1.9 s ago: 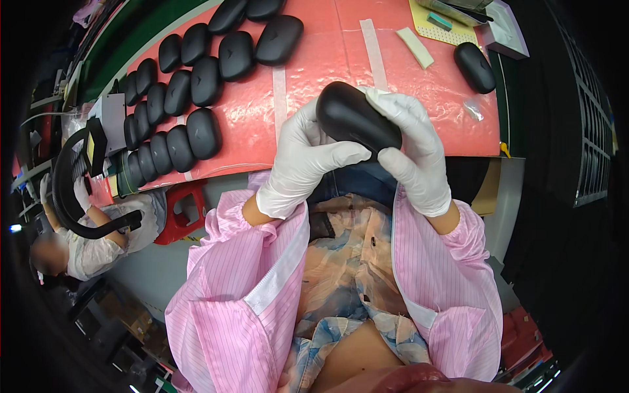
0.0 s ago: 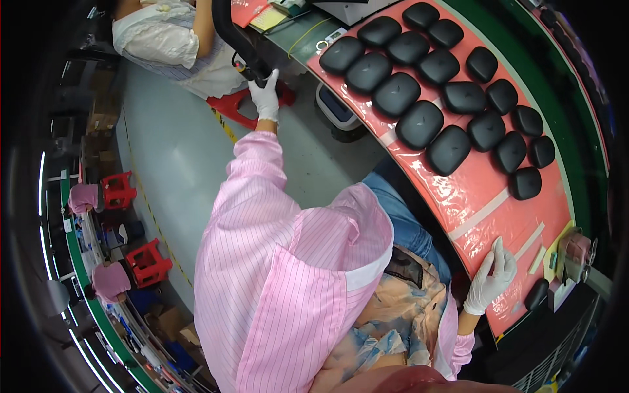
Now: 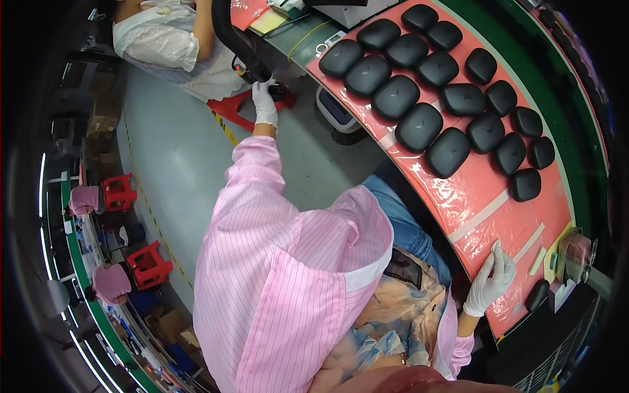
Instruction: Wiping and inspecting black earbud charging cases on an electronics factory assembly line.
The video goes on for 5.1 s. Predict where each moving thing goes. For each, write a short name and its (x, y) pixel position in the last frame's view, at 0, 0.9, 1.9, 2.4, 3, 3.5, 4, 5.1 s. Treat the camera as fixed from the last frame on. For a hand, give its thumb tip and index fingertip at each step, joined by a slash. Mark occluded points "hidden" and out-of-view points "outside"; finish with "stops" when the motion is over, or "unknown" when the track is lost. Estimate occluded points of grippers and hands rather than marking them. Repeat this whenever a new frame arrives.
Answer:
black earbud charging case: (273, 90) (507, 224) (520, 257) (509, 247) (501, 247) (505, 243) (502, 261) (506, 253)
small white wiping cloth: (496, 247) (507, 226) (531, 257) (539, 254) (544, 255) (525, 255) (524, 259) (494, 270)
left hand: (259, 74)/(269, 72) (518, 200)/(530, 188) (542, 240)/(540, 235) (537, 201)/(527, 238) (522, 201)/(515, 246) (514, 227)/(514, 239) (511, 255)/(514, 253) (495, 253)/(538, 227)
right hand: (495, 255)/(501, 243) (505, 248)/(508, 236) (530, 268)/(537, 260) (532, 265)/(540, 255) (537, 266)/(542, 256) (512, 268)/(523, 258) (519, 270)/(529, 255) (491, 280)/(505, 270)

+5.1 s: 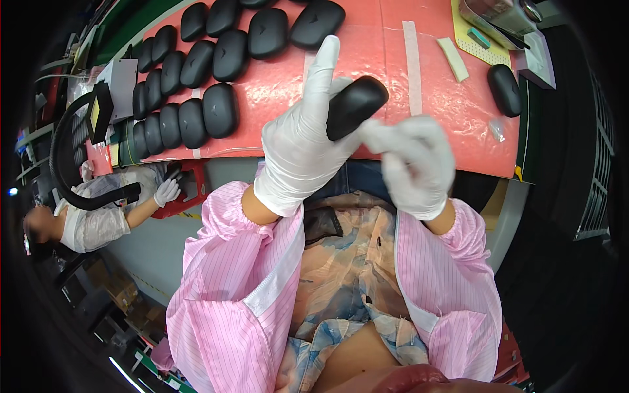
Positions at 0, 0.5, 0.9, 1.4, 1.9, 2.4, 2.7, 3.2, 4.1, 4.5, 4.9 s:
black earbud charging case: (355, 106) (356, 107) (349, 106) (357, 109) (356, 105) (357, 107) (358, 106) (366, 110) (428, 123) (400, 91) (351, 49)
small white wiping cloth: (370, 135) (402, 81) (406, 103) (392, 88) (364, 112) (384, 94) (364, 98) (416, 102) (449, 88) (463, 82) (405, 106)
left hand: (359, 116)/(334, 42) (369, 138)/(348, 66) (366, 147)/(342, 71) (373, 142)/(352, 74) (369, 137)/(346, 71) (375, 142)/(355, 71) (374, 138)/(356, 69) (379, 146)/(360, 75) (416, 147)/(412, 88) (408, 126)/(392, 58) (370, 85)/(332, 22)
right hand: (391, 143)/(377, 121) (391, 126)/(394, 85) (414, 120)/(403, 104) (403, 113)/(383, 91) (384, 125)/(369, 108) (404, 108)/(390, 91) (399, 108)/(380, 92) (428, 119)/(417, 98) (432, 143)/(452, 108) (450, 126)/(470, 89) (414, 113)/(412, 102)

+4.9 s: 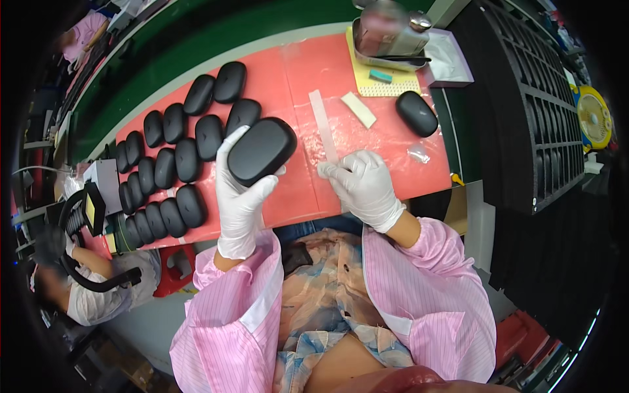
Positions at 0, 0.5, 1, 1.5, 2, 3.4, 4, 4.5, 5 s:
black earbud charging case: (261, 150) (281, 129) (300, 142) (311, 152) (284, 144) (390, 143) (423, 146) hidden hidden
black earbud charging case: (417, 113) (417, 113) (417, 113) (417, 113) (417, 113) (417, 113) (442, 121) hidden hidden
small white wiping cloth: (325, 170) (394, 6) (333, 115) (355, 100) (392, 7) (344, 148) stops
left hand: (279, 177)/(245, 129) (305, 159)/(260, 106) (322, 171)/(285, 115) (330, 183)/(296, 122) (309, 173)/(266, 117) (332, 188)/(333, 145) (308, 169)/(310, 150) (308, 179)/(313, 159) (256, 138)/(228, 116)
right hand: (335, 173)/(330, 165) (396, 17)/(385, 9) (345, 139)/(316, 123) (373, 107)/(356, 89) (398, 11)/(396, 11) (387, 159)/(400, 128) (430, 159)/(439, 133) (566, 164)/(573, 159) (563, 139)/(570, 127)

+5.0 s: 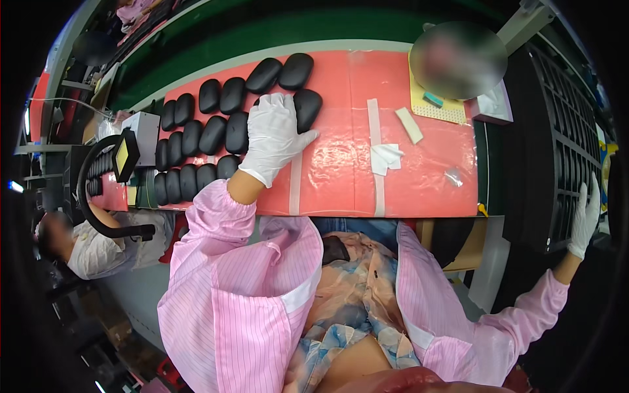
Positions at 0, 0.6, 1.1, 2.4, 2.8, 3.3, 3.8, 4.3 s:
black earbud charging case: (305, 109) (339, 172) (357, 172) (206, 231) (176, 218) (176, 254) (229, 177) (257, 180)
small white wiping cloth: (386, 158) (386, 158) (400, 142) (351, 153) (366, 158) (467, 40) (472, 37) (333, 170)
left hand: (310, 128)/(288, 101) (346, 201)/(339, 158) (351, 210)/(349, 167) (179, 235)/(202, 214) (168, 220)/(169, 216) (146, 259)/(180, 226) (169, 184)/(239, 131) (210, 175)/(275, 135)
right hand: (582, 188)/(590, 177) (347, 206)/(352, 156) (393, 182)/(393, 141) (341, 167)/(332, 156) (353, 167)/(349, 157) (465, 43)/(467, 35) (474, 44)/(467, 31) (331, 181)/(302, 180)

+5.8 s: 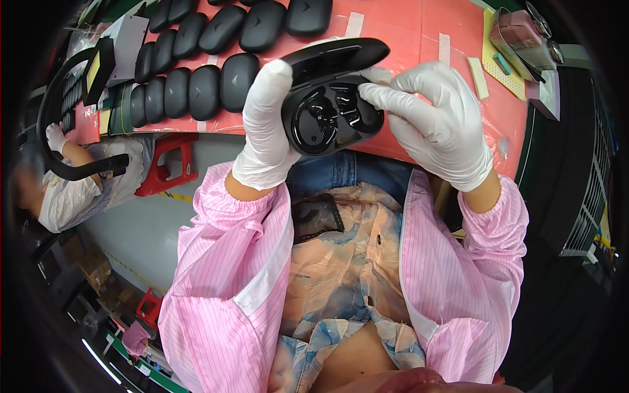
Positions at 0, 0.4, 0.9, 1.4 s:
black earbud charging case: (332, 98) (348, 103) (363, 108) (364, 106)
small white wiping cloth: (369, 92) (369, 91) (357, 111) (418, 66)
left hand: (272, 64)/(366, 48) (299, 83)/(375, 49) (337, 57)/(391, 68) (315, 37)/(390, 73)
right hand: (403, 108)/(380, 102) (418, 107)/(389, 93) (387, 124)/(366, 111) (430, 80)/(416, 62)

